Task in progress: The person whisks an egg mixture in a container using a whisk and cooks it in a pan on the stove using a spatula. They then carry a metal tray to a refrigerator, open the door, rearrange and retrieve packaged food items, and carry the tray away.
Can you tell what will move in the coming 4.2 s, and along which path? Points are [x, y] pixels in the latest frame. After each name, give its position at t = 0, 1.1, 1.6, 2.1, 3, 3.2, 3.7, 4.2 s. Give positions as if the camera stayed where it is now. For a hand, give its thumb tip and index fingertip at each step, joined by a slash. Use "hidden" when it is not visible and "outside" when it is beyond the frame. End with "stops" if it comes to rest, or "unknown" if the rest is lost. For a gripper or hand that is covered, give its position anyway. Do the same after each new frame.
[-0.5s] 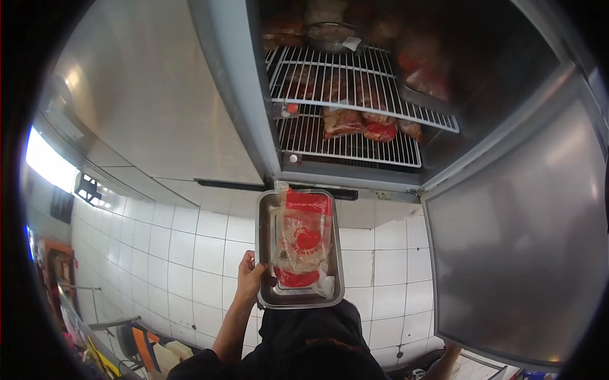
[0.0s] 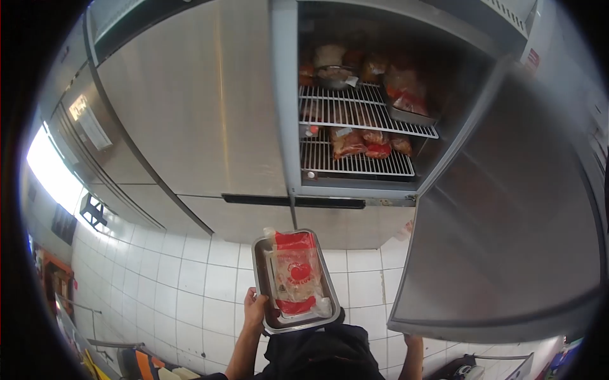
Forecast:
rectangular metal tray: [296, 281] [219, 244] [228, 247] [222, 246] [171, 267] [153, 267] [145, 288] [184, 255]
stainless steel refrigerator door: [500, 228] [313, 116] [347, 123] [495, 214] hidden hidden hidden hidden
red and clear plastic food bag: [296, 273] [223, 235] [229, 234] [223, 235] [172, 258] [152, 257] [145, 281] [186, 254]
left hand: [265, 297]/[261, 292] [191, 248]/[193, 243] [203, 271]/[198, 267] [198, 263]/[194, 259] [154, 275]/[152, 269] [144, 275]/[142, 269] [137, 297]/[135, 291] [168, 274]/[170, 266]
right hand: [418, 317]/[413, 311] [316, 191]/[299, 191] [333, 212]/[318, 213] [413, 319]/[406, 316] [152, 27]/[165, 15] unknown

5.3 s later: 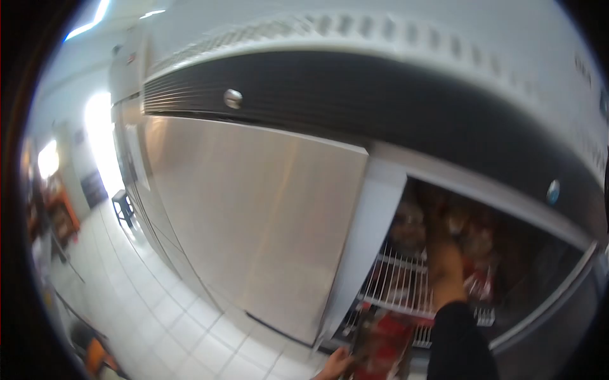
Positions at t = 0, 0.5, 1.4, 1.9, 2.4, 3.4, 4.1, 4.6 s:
rectangular metal tray: [381, 348] [388, 345] outside outside outside outside hidden hidden
stainless steel refrigerator door: [552, 332] [552, 332] [552, 332] hidden [437, 313] hidden hidden hidden
red and clear plastic food bag: [383, 346] [390, 340] outside outside outside outside hidden hidden
orange-banded bag of pale food: hidden [474, 213] outside outside outside outside hidden hidden
left hand: [353, 355]/[355, 356] [361, 346]/[359, 343] outside outside outside outside unknown

